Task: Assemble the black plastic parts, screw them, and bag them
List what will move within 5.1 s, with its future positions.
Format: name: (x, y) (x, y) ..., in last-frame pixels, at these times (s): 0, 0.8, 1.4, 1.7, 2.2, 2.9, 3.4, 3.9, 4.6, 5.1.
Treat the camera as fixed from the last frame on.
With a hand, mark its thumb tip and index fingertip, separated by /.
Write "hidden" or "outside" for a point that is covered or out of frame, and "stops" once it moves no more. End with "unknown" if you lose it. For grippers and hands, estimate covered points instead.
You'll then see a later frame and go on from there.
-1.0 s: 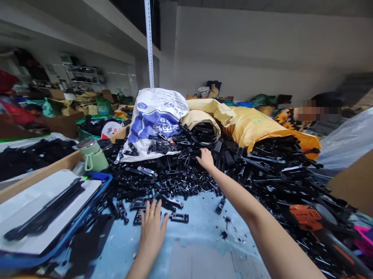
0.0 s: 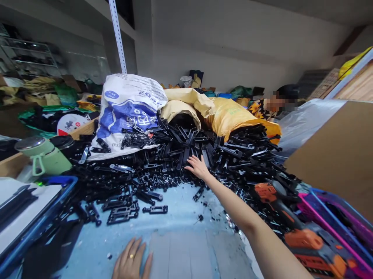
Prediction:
black plastic channel piece: (182, 161) (182, 161) (188, 209) (186, 225) (189, 236) (183, 251) (170, 243) (184, 239) (168, 255) (167, 256)
short black plastic link: (155, 210) (159, 207) (166, 234) (170, 241) (178, 248) (175, 260) hidden hidden hidden hidden
left hand: (150, 257)/(147, 244) (157, 213)/(160, 206) (167, 238)/(169, 225) (173, 245)/(174, 227) (179, 250)/(179, 229) (178, 253)/(182, 232) (179, 251)/(183, 233) (192, 224)/(190, 227) (197, 276)/(193, 244) (195, 273)/(191, 250)
right hand: (186, 168)/(186, 161) (194, 182)/(191, 174) (192, 230)/(190, 212) (190, 242)/(183, 222) (194, 263)/(188, 234) (209, 202)/(206, 194) (232, 171)/(232, 170) outside/(206, 254) (199, 278)/(203, 265) (197, 276)/(203, 263)

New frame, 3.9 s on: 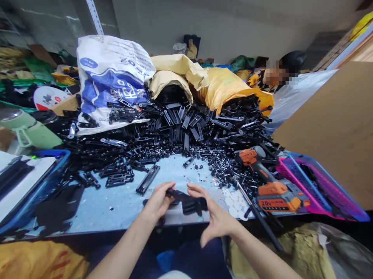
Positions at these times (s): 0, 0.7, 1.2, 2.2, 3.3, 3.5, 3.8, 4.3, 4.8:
black plastic channel piece: (174, 195) (160, 206) (158, 205) (174, 199) (175, 200) (176, 199) (176, 199) (186, 201) (185, 200)
long black plastic arm: (194, 205) (185, 212) (185, 209) (196, 210) (196, 210) (196, 210) (196, 210) (196, 210) (201, 217)
left hand: (177, 181)/(176, 183) (181, 215)/(179, 197) (179, 214)/(177, 200) (164, 182)/(164, 184) (159, 202)/(165, 195) (161, 201)/(165, 196) (164, 202)/(168, 195) (183, 210)/(186, 196) (181, 205)/(183, 195)
right hand: (196, 224)/(186, 198) (183, 217)/(188, 210) (181, 215)/(186, 208) (199, 174)/(198, 174) (192, 197)/(190, 198) (193, 196)/(191, 198) (191, 199)/(187, 199) (196, 212)/(189, 196) (195, 213)/(189, 196)

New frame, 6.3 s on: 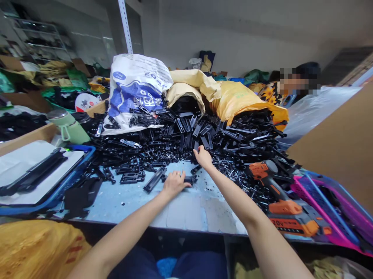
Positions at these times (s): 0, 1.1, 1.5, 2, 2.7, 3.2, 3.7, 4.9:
black plastic channel piece: (185, 180) (177, 170) stops
black plastic channel piece: (196, 146) (186, 199) (184, 192) (183, 205) (177, 203) (172, 202) (170, 205) (181, 200)
short black plastic link: hidden (171, 191) (173, 192) (173, 196) (172, 221) hidden hidden (176, 211)
long black plastic arm: hidden hidden hidden hidden (230, 144) (208, 197) (197, 209) (206, 209)
left hand: (191, 183)/(185, 172) (173, 194)/(176, 183) (175, 197)/(179, 186) (172, 197)/(173, 184) (177, 203)/(180, 191) (192, 193)/(190, 183) (194, 221)/(189, 200) (178, 159)/(180, 159)
right hand: (194, 151)/(196, 150) (184, 188)/(179, 179) (185, 197)/(179, 184) (183, 196)/(181, 184) (230, 146)/(231, 143) (202, 210)/(197, 201) (195, 216)/(201, 212) (207, 175)/(207, 174)

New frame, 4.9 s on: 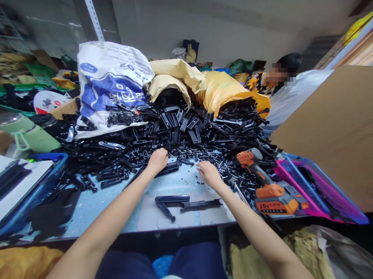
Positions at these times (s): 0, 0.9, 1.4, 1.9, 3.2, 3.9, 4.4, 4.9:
black plastic channel piece: (173, 199) (175, 199) (176, 200) (180, 200) (190, 224) (160, 177) stops
long black plastic arm: (201, 205) (201, 205) (201, 205) (193, 207) hidden hidden hidden hidden
black plastic channel piece: hidden hidden hidden hidden hidden (197, 142) (189, 196) (181, 196)
short black plastic link: hidden hidden hidden hidden hidden hidden (172, 196) (164, 190)
left hand: (166, 157)/(168, 157) (158, 204)/(163, 197) (180, 207)/(185, 198) (184, 212)/(186, 197) (177, 234)/(185, 204) (189, 161)/(191, 159) (162, 195)/(169, 194) (168, 190)/(171, 180)
right hand: (197, 170)/(197, 168) (191, 195)/(190, 196) (191, 195)/(189, 195) (191, 209)/(187, 195) (178, 191)/(171, 190) (202, 151)/(205, 149) (191, 187)/(197, 180) (179, 188)/(177, 177)

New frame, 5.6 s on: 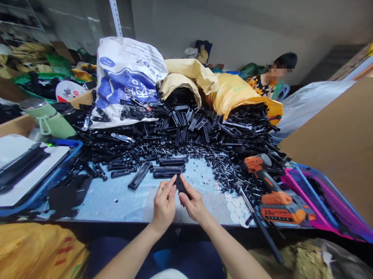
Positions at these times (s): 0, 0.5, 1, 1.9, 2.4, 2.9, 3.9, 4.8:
black plastic channel piece: (182, 188) (183, 201) (174, 195) (170, 195) (169, 197) (168, 197) (181, 198) (180, 198)
short black plastic link: (174, 184) (169, 203) (164, 221) (164, 219) hidden hidden (169, 210) (169, 210)
long black plastic arm: hidden hidden (200, 163) (192, 212) (190, 210) (190, 205) (202, 209) (202, 209)
left hand: (174, 188)/(176, 176) (172, 195)/(184, 191) (177, 199)/(182, 189) (184, 197)/(187, 191) (190, 221)/(188, 195) (190, 212)/(184, 198) (177, 176)/(178, 175) (165, 196)/(171, 190)
right hand: (180, 195)/(180, 177) (220, 144)/(219, 143) (206, 169)/(203, 165) (198, 214)/(199, 207) (192, 213)/(197, 208) (194, 206)/(199, 204) (221, 164)/(218, 161) (196, 198)/(196, 201)

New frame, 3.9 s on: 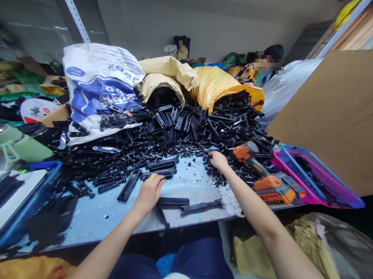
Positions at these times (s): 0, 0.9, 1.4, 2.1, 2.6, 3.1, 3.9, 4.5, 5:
black plastic channel piece: (173, 201) (170, 203) (178, 204) (178, 228) (157, 208) (139, 190) stops
black plastic channel piece: hidden hidden hidden hidden hidden (181, 136) (172, 194) (169, 191) (165, 193)
left hand: (165, 180)/(168, 179) (156, 203)/(162, 196) (179, 216)/(179, 198) (177, 216)/(174, 218) (172, 222)/(172, 199) (135, 180)/(135, 173) (154, 193)/(159, 183) (155, 197)/(159, 184) (152, 196)/(153, 182)
right hand: (212, 159)/(209, 156) (188, 199)/(188, 202) (191, 214)/(186, 200) (198, 226)/(203, 215) (169, 169)/(167, 166) (184, 140)/(185, 140) (170, 186)/(167, 176) (170, 192)/(164, 180) (167, 199)/(162, 182)

